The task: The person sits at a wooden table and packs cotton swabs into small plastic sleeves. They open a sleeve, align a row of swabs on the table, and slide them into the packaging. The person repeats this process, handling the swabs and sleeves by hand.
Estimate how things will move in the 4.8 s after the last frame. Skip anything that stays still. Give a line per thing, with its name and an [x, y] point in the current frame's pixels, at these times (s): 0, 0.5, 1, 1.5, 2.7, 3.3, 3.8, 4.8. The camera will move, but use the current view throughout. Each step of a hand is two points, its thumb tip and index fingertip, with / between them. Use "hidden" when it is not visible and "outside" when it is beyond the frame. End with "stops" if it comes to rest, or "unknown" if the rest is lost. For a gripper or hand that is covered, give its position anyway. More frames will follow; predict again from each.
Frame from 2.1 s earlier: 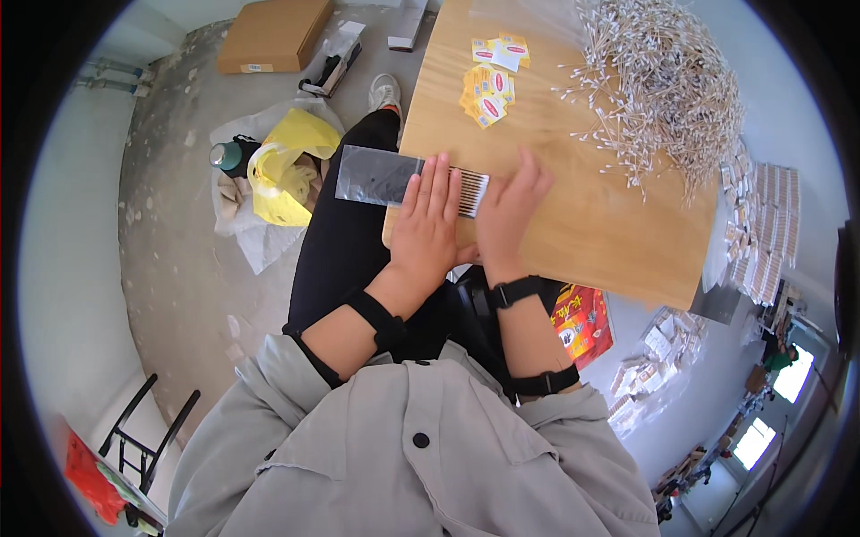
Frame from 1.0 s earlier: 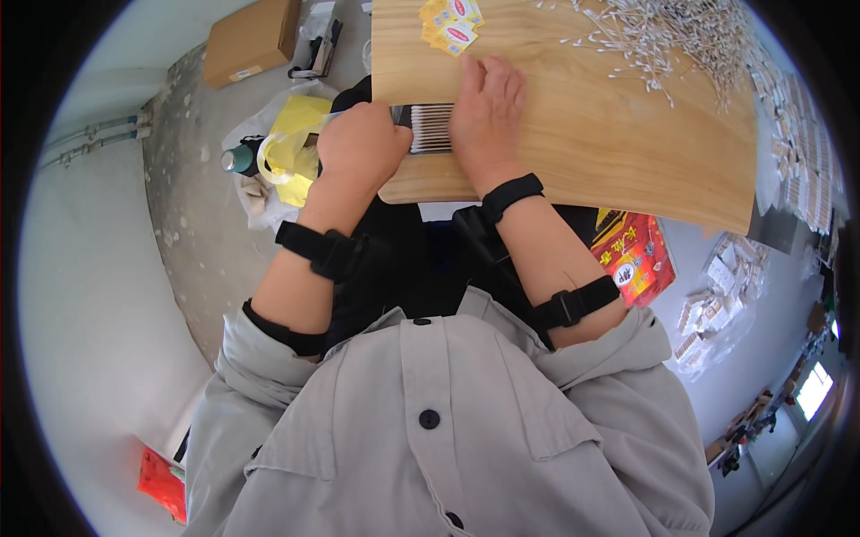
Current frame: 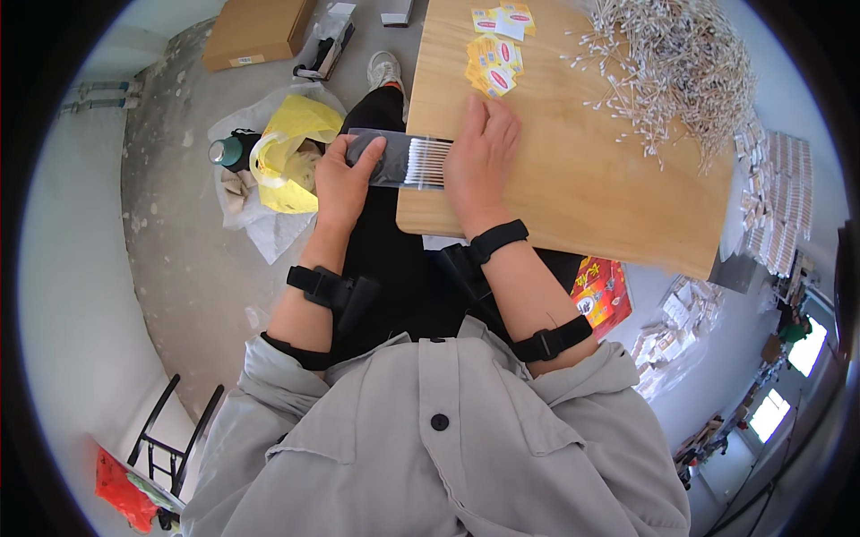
yellow paper label: [499, 81] [499, 81] [499, 81] [516, 82] [464, 161] [454, 154] [453, 159] [425, 160]
left hand: [380, 141]/[369, 144] [356, 145]/[331, 133] [367, 161]/[335, 126] [359, 158]/[339, 125] [377, 161]/[361, 143] [383, 163]/[369, 144] [384, 163]/[370, 145] [373, 128]/[375, 139]
right hand: [464, 123]/[473, 97] [515, 140]/[524, 117] [514, 101]/[529, 83] [501, 97]/[514, 87] [481, 167]/[490, 154] [476, 157]/[480, 142] [472, 165]/[476, 153] [489, 140]/[491, 115]

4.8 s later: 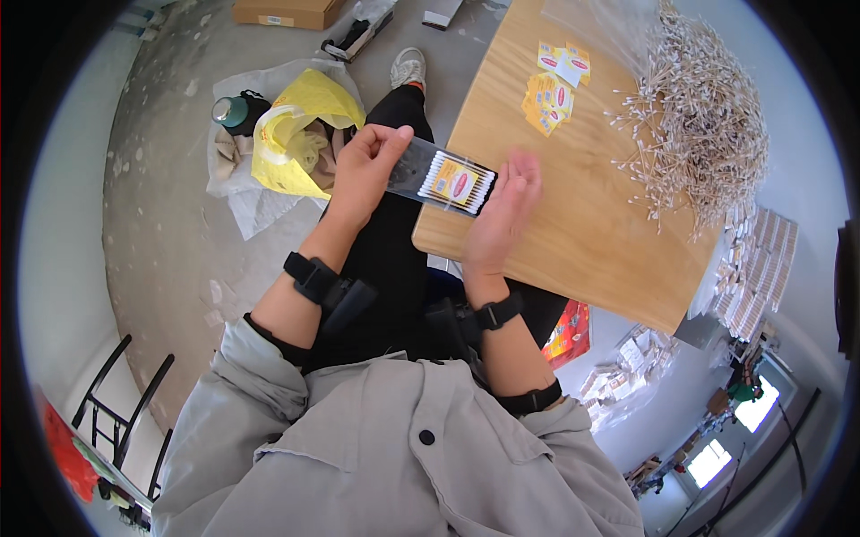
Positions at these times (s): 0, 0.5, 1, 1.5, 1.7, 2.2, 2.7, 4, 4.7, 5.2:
row of cotton swabs: [456, 183] [439, 178] [453, 178] stops
row of cotton swabs: hidden hidden hidden [622, 167] [616, 161] [577, 199] [583, 198] [583, 195] [573, 185] [581, 191]
left hand: [408, 133]/[404, 144] [415, 141]/[403, 151] [450, 160]/[453, 123] [597, 225]/[633, 173] [589, 210]/[617, 163] [551, 220]/[574, 188] [567, 207]/[583, 175] [550, 207]/[583, 167] [562, 234]/[565, 213] [553, 207]/[577, 179]
right hand: [525, 180]/[528, 153] [482, 168]/[496, 141] [635, 220]/[666, 221] [618, 198]/[629, 187] [623, 187]/[632, 176] [631, 204]/[644, 197] [600, 160]/[610, 160] [578, 223]/[580, 216] [589, 223]/[586, 210] [616, 210]/[618, 198]

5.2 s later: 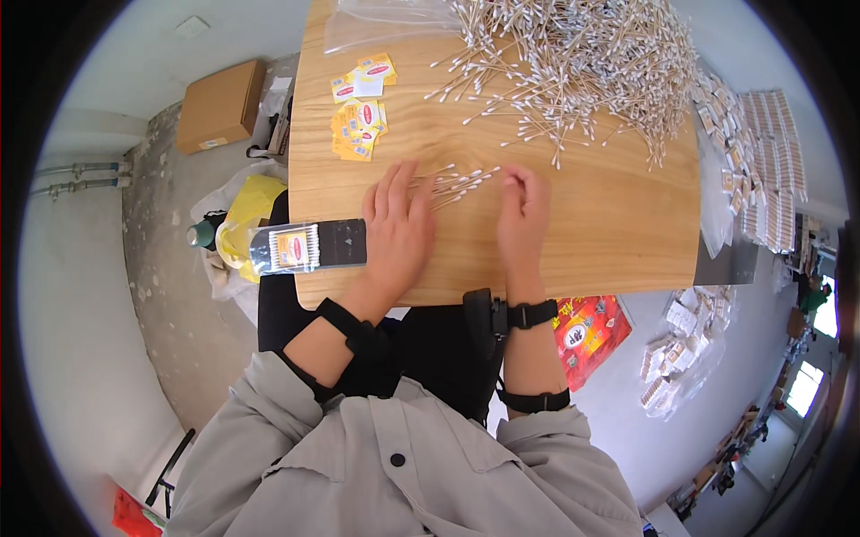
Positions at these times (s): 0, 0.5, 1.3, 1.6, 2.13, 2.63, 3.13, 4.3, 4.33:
row of cotton swabs: [451, 185] [453, 194] [448, 195] [445, 198] [450, 202] [441, 206] stops
left hand: [433, 216]/[433, 177] [461, 228]/[435, 164] [467, 247]/[426, 158] [465, 248]/[427, 157] [458, 253]/[438, 160] [454, 276]/[427, 190] [443, 281]/[433, 199] [447, 293]/[427, 205] [448, 292]/[427, 204]
right hand: [511, 182]/[508, 168] [487, 183]/[484, 163] [468, 177]/[475, 173] [458, 166]/[460, 158] [464, 164]/[469, 162] [460, 213]/[465, 197] [468, 202]/[472, 190] [472, 213]/[477, 204] [472, 211]/[477, 203]

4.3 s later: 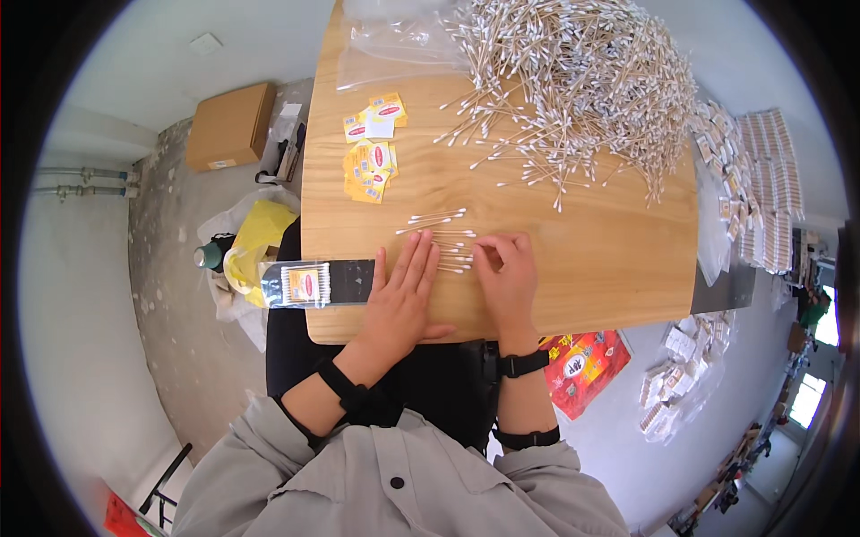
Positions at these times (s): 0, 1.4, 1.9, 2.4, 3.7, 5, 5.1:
row of cotton swabs: [447, 250] [441, 251] [441, 251] [435, 252] [436, 269] stops
left hand: [451, 329]/[432, 246] [448, 306]/[426, 228] [453, 308]/[424, 233] [447, 307]/[420, 233] [456, 325]/[421, 250] [450, 320]/[420, 234] [447, 321]/[415, 234]
right hand: [475, 253]/[481, 244] [483, 238]/[473, 209] [458, 248]/[474, 217] [457, 236]/[455, 208] [473, 195]/[478, 192] [489, 216]/[491, 207] [497, 217]/[497, 206]

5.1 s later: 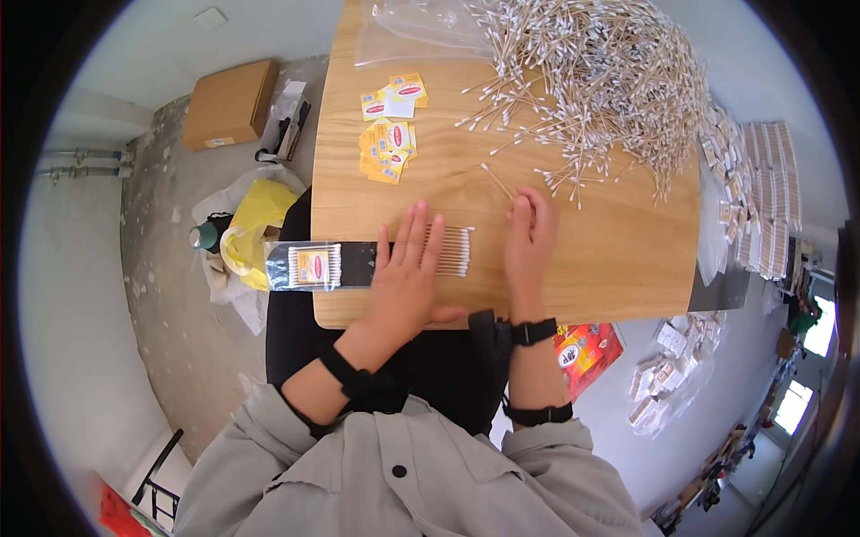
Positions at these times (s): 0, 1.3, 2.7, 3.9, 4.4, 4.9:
row of cotton swabs: [314, 266] [314, 266] [314, 266] [332, 256] stops
yellow paper label: [313, 266] [313, 266] [313, 266] [331, 257] stops
row of cotton swabs: [451, 250] [398, 260] [388, 260] [380, 257] [376, 259] [364, 259]
left hand: [456, 307]/[430, 217] [420, 309]/[381, 238] [410, 314]/[382, 245] [297, 237]/[309, 240] stops
right hand: [512, 204]/[511, 193] [428, 228]/[435, 195] [410, 222]/[414, 194] [409, 223]/[405, 193] [403, 223]/[398, 194] [380, 223]/[375, 193]

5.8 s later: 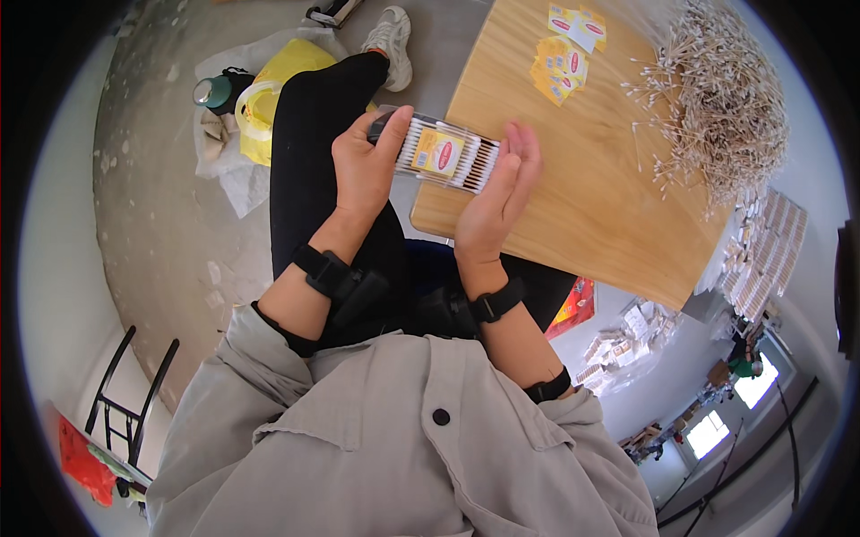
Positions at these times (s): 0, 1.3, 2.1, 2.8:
small bunch of cotton swabs: hidden hidden [621, 175] [577, 173]
left hand: [407, 112]/[408, 121] [565, 220]/[603, 177] [541, 246]/[579, 208] [540, 231]/[573, 185]
right hand: [515, 155]/[520, 124] [608, 176]/[614, 173] [622, 187]/[632, 179] [598, 141]/[600, 136]

